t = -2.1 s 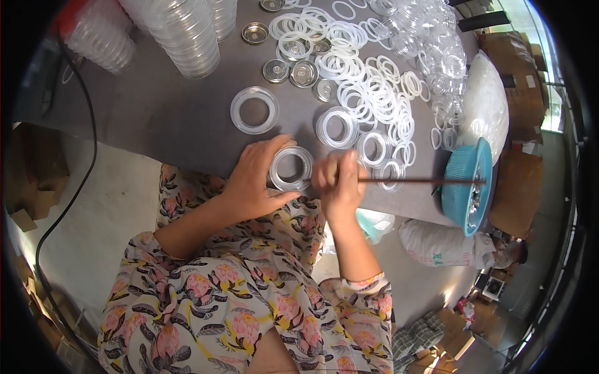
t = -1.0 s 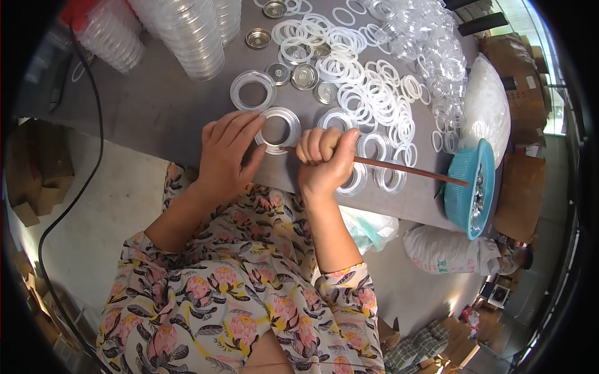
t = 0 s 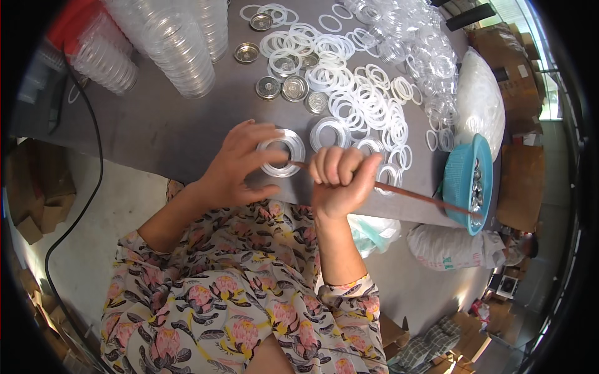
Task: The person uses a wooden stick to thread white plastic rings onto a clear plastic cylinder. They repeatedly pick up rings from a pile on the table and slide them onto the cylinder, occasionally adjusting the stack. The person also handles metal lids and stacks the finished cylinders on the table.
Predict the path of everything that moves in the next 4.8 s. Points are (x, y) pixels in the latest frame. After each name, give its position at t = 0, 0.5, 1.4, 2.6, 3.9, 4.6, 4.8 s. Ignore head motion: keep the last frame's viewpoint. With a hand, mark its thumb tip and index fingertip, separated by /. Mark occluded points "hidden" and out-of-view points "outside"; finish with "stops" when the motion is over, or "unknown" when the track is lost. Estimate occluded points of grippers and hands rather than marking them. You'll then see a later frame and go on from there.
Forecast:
brown wooden stick: (386, 188) (389, 151) (386, 151) (408, 196) (380, 120) (401, 151) (439, 197)
stack of clear plastic rings: (281, 154) (282, 158) (280, 151) (278, 146) (278, 150) (280, 142) (280, 141)
clear plastic lid ring: (330, 136) hidden hidden (279, 144) hidden hidden hidden
left hand: (274, 183)/(282, 150) (288, 182)/(284, 129) (289, 178)/(286, 123) (275, 177)/(284, 138) (289, 177)/(278, 118) (289, 171)/(277, 114) (313, 214)/(332, 195)
right hand: (384, 152)/(346, 183) (344, 109)/(324, 149) (371, 116)/(337, 147) (411, 162)/(369, 184) (331, 98)/(312, 144) (379, 108)/(341, 143) (451, 170)/(410, 185)

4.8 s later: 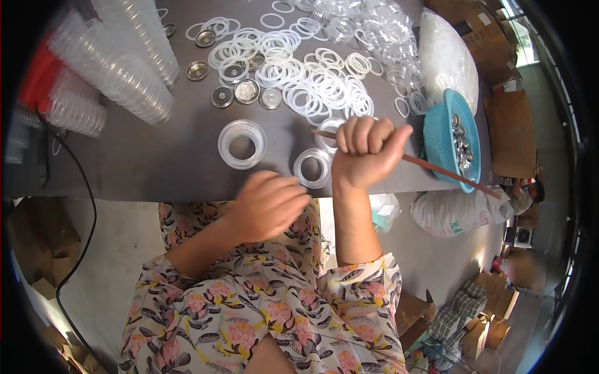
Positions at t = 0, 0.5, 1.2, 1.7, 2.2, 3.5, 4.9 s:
brown wooden stick: (408, 159) (407, 171) (336, 84) (330, 83) (344, 110) (331, 69) (300, 123)
clear plastic lid ring: (313, 168) (243, 137) hidden hidden hidden hidden hidden
clear plastic lid ring: (330, 136) (330, 136) (330, 136) (330, 136) (330, 136) (330, 136) (327, 122)
left hand: (291, 206)/(301, 183) (246, 175)/(257, 162) (262, 174)/(233, 120) (262, 173)/(235, 119) (258, 171)/(233, 117) (262, 169)/(236, 117) (259, 154)/(230, 107)
right hand: (413, 129)/(374, 155) (422, 141)/(379, 166) (271, 73)/(260, 129) (270, 84)/(267, 138) (286, 87)/(278, 143) (288, 66)/(283, 118) (320, 144)/(321, 134)

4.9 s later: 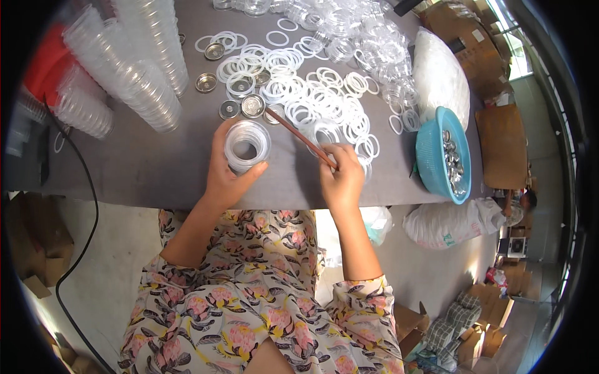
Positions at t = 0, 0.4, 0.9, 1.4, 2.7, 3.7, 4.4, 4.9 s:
brown wooden stick: (301, 137) (244, 165) (344, 118) (354, 89) (245, 220) (368, 88) (353, 72) (346, 44)
stack of clear plastic rings: (247, 146) (249, 143) (252, 152) (256, 152) (259, 148) (262, 148) (259, 148) (256, 150)
clear plastic lid ring: (327, 137) (250, 140) hidden hidden hidden hidden hidden hidden
clear plastic lid ring: (360, 168) (360, 168) (360, 168) (360, 168) (262, 144) hidden hidden hidden
left hand: (263, 165)/(237, 119) (264, 171)/(241, 109) (268, 178)/(254, 120) (271, 179)/(253, 123) (270, 183)/(252, 113) (278, 176)/(266, 119) (275, 175)/(261, 117) (276, 176)/(260, 117)
right hand: (319, 158)/(321, 148) (274, 166)/(261, 157) (323, 100)/(310, 151) (305, 82)/(303, 137) (280, 174)/(268, 165) (325, 66)/(316, 126) (308, 67)/(306, 125) (280, 49)/(273, 105)

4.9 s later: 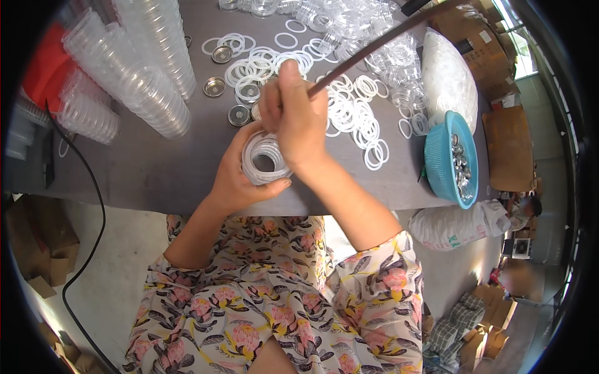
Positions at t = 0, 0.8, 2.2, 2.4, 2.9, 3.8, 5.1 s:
brown wooden stick: (360, 55) (366, 81) (416, 103) (346, 169) (327, 124) hidden (267, 151)
stack of clear plastic rings: (267, 158) (270, 158) (271, 157) (267, 161) (278, 134) (225, 176) (121, 137)
left hand: (287, 185)/(270, 124) (286, 185)/(268, 125) (274, 193)/(255, 138) (267, 189)/(250, 148) (277, 168)/(261, 127) (224, 211)/(183, 171) (146, 155)/(119, 143)
right hand: (293, 58)/(286, 116) (305, 83)/(306, 143) (351, 109)/(343, 134) (330, 170)/(315, 172) (317, 141)/(310, 130) (274, 155)/(265, 172) (276, 174)/(264, 175)

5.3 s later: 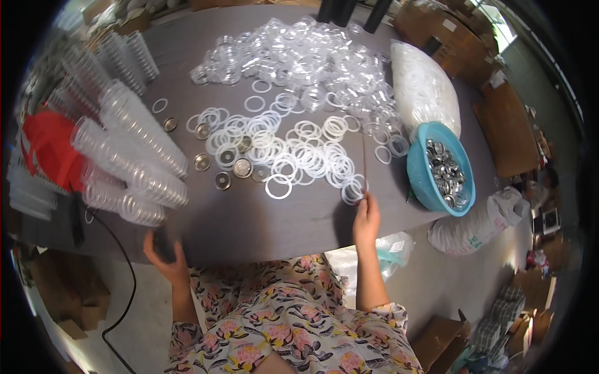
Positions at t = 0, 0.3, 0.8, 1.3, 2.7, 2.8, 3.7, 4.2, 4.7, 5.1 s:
brown wooden stick: (365, 173) (354, 162) (361, 158) (356, 156) (374, 181) stops
clear plastic lid ring: hidden hidden hidden hidden (275, 213) (273, 210) (284, 224) (268, 209) (281, 211) (288, 204)
clear plastic lid ring: hidden hidden hidden hidden hidden hidden hidden (262, 130) (311, 199) (315, 195)
left hand: (178, 240)/(154, 231) (278, 185)/(280, 157) (331, 35)/(322, 20) (321, 60)/(308, 46) (272, 233)/(275, 224) (274, 235)/(276, 224) outside (263, 147)/(263, 137) (280, 230)/(284, 223) (245, 130)/(240, 115)
right hand: (358, 200)/(357, 192) (362, 178)/(367, 167) (372, 153)/(363, 152) (366, 155)/(362, 152) (469, 185)/(457, 162) (477, 184)/(464, 164) (500, 329)/(492, 341) (272, 229)/(264, 214) (307, 219)/(304, 205) (315, 212)/(317, 193)

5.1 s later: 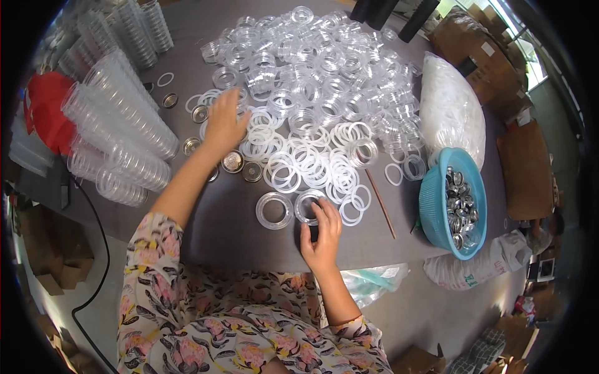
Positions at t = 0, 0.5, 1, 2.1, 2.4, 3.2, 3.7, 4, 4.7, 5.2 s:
clear plastic lid ring: (312, 207) (315, 207) (315, 206) (336, 205) (335, 205) (352, 200) stops
clear plastic lid ring: (234, 99) (226, 208) (227, 197) (276, 194) (276, 194) (282, 179) stops
clear plastic lid ring: hidden hidden hidden (305, 120) (276, 217) (292, 218) stops
clear plastic lid ring: hidden hidden hidden hidden hidden hidden (278, 103) (232, 206) (253, 212) (253, 212)
clear plastic lid ring: (225, 79) (225, 79) (225, 79) (225, 79) (225, 79) (225, 79) (225, 79) (225, 79) (228, 79) (225, 128)
left hand: (249, 118)/(247, 101) (206, 185)/(213, 176) (224, 193)/(212, 171) (299, 133)/(301, 127) (254, 226)/(256, 224) (281, 233)/(294, 181) (273, 107)/(276, 102) (214, 190)/(221, 183) (241, 96)/(236, 76) (223, 153)/(228, 142)
right hand: (308, 225)/(315, 205) (305, 224)/(314, 206) (304, 223)/(310, 209) (317, 212)/(330, 197) (316, 212)/(330, 197) (306, 224)/(331, 196) (313, 223)/(339, 198) (315, 221)/(340, 197) (319, 222)/(343, 199) (324, 220)/(347, 199)

